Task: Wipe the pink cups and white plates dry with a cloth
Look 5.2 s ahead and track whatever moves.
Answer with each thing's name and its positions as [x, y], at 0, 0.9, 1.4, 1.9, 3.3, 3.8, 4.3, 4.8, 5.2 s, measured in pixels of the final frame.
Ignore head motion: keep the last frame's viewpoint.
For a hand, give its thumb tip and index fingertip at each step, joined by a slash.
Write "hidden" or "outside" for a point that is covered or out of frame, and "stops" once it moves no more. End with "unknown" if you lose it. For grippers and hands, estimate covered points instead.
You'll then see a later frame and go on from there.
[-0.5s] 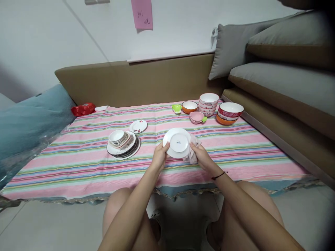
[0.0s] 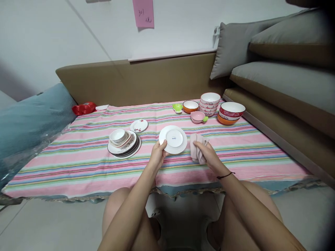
white plate with red flowers: [173, 139] [180, 143] [180, 146] [180, 148] [182, 145] [181, 143] [182, 144] [176, 140] [179, 139]
pale pink cloth: [198, 149] [188, 142] [187, 141] [184, 141] [187, 145] [188, 144] [190, 141] [183, 150] [193, 143]
left hand: [168, 139]/[168, 138] [181, 149]/[179, 142] [182, 152]/[181, 143] [183, 153]/[181, 145] [181, 148]/[183, 143] [177, 145]/[180, 141] [178, 145]/[179, 140] [170, 143]/[172, 139] [172, 141]/[174, 135]
right hand: [195, 141]/[194, 143] [188, 147]/[185, 134] [188, 147]/[183, 134] [185, 150]/[177, 138] [186, 152]/[183, 139] [188, 150]/[185, 136] [190, 146]/[188, 133] [182, 160]/[173, 149] [193, 149]/[192, 135]

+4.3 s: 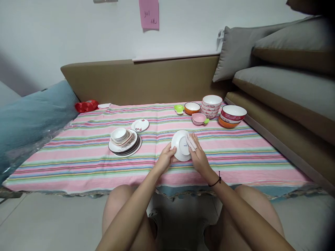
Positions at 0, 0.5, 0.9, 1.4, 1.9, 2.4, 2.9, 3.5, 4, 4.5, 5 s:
white plate with red flowers: [182, 145] [176, 140] [180, 140] [182, 147] [176, 141] [182, 147] [183, 147] [178, 140] [181, 146] [173, 136] [181, 153]
pale pink cloth: [191, 142] [183, 151] [193, 145] [190, 143] [183, 150] [189, 146] [190, 145] [189, 148] [184, 145] [185, 150] [196, 161]
left hand: [178, 146]/[179, 140] [170, 143]/[172, 139] [172, 141]/[174, 136] [183, 150]/[186, 147] [170, 143]/[173, 141] [178, 146]/[181, 143] [180, 149]/[183, 145] [168, 140]/[172, 138] [177, 147]/[183, 145] [164, 138]/[167, 133] [160, 170]/[160, 163]
right hand: [190, 148]/[188, 135] [182, 161]/[173, 150] [192, 150]/[192, 136] [188, 147]/[185, 140] [182, 161]/[173, 150] [188, 152]/[186, 139] [187, 150]/[189, 136] [188, 154]/[191, 139] [181, 155]/[176, 142] [183, 157]/[184, 143] [194, 143]/[189, 143]

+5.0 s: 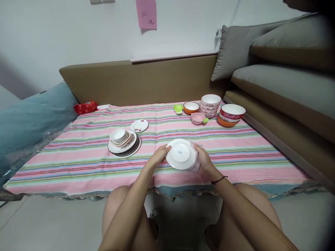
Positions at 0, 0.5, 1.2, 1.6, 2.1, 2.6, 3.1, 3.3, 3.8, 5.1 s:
white plate with red flowers: [181, 153] [182, 148] [184, 150] [179, 169] [179, 151] [180, 168] [171, 145] [166, 144] [162, 146] [135, 161]
pale pink cloth: [196, 160] [194, 160] [195, 160] [194, 168] [190, 163] [196, 166] [176, 156] [178, 170] [192, 158] [198, 153]
left hand: [159, 171]/[160, 164] [171, 143]/[173, 143] [173, 147]/[174, 147] [174, 155]/[177, 154] [170, 144]/[171, 144] [177, 150]/[176, 152] [160, 141]/[172, 139] [154, 139]/[163, 135] [148, 140]/[158, 136] [132, 146]/[141, 138]
right hand: [193, 143]/[189, 143] [192, 143]/[190, 143] [193, 141]/[192, 144] [181, 156]/[182, 157] [188, 144]/[187, 146] [182, 153]/[182, 154] [175, 164]/[166, 159] [179, 169]/[173, 165] [197, 153]/[197, 147] [203, 151]/[203, 154]

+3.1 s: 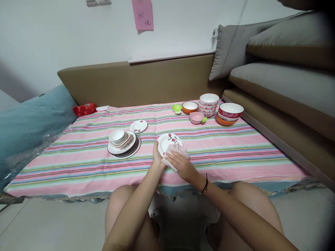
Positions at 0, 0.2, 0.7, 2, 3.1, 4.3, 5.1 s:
white plate with red flowers: [170, 145] [165, 144] [161, 146] [147, 149] [171, 151] [213, 128] [214, 131]
pale pink cloth: [175, 155] [177, 170] [192, 157] [196, 153] [196, 157] stops
left hand: [159, 141]/[171, 139] [153, 140]/[161, 136] [147, 140]/[157, 136] [131, 146]/[140, 138] [157, 143]/[169, 138] [163, 143]/[165, 141] [134, 144]/[137, 142]
right hand: [174, 164]/[165, 159] [178, 169]/[172, 165] [196, 152]/[196, 147] [202, 151]/[202, 153] [182, 153]/[182, 146] [218, 131]/[217, 128] [143, 136]/[139, 128]

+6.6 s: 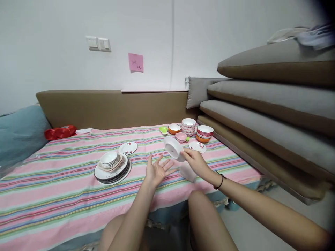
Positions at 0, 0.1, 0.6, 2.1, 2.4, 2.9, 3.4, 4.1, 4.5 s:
pale pink cloth: [187, 172] [187, 172] [187, 172] [168, 160] [172, 163] [174, 166] [168, 166] [168, 167] [169, 165]
white plate with red flowers: [174, 149] [168, 158] [153, 164] [163, 162] [166, 164] [164, 162] [163, 162] [165, 164] [161, 162]
left hand: [155, 153]/[164, 154] [153, 154]/[166, 154] [145, 158]/[150, 152] [162, 160]/[163, 155] [166, 163]/[167, 156] [166, 165]/[163, 157] [164, 166]/[162, 161] [167, 166]/[163, 163] [163, 164]/[160, 160]
right hand: [180, 152]/[176, 155] [177, 162]/[171, 162] [185, 155]/[182, 153] [172, 168]/[169, 163] [178, 161]/[176, 161] [179, 161]/[177, 162] [173, 169]/[168, 163] [170, 169]/[168, 172] [172, 170]/[169, 171]

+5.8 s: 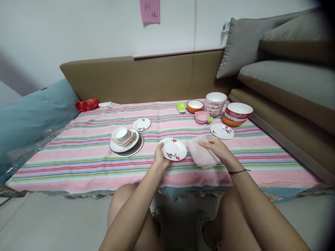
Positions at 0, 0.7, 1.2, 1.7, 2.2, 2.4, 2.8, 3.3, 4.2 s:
pale pink cloth: [203, 153] [199, 139] [178, 151] [179, 154] [177, 160] [184, 147] [180, 153] stops
white plate with red flowers: [173, 149] [177, 151] [168, 141] [171, 144] [174, 143] [171, 143] [170, 141] [169, 142] [174, 142]
left hand: [164, 143]/[168, 139] [167, 143]/[173, 140] [158, 136]/[166, 132] [161, 138]/[170, 135] [163, 137]/[173, 134] [162, 136]/[169, 132] [161, 136]/[170, 131] [157, 136]/[166, 131] [163, 138]/[175, 135]
right hand: [201, 140]/[200, 143] [197, 142]/[197, 142] [179, 160]/[170, 150] [180, 162]/[171, 151] [175, 168]/[168, 154] [184, 155]/[181, 140] [182, 160]/[176, 145] [183, 159]/[177, 146] [180, 161]/[171, 149]

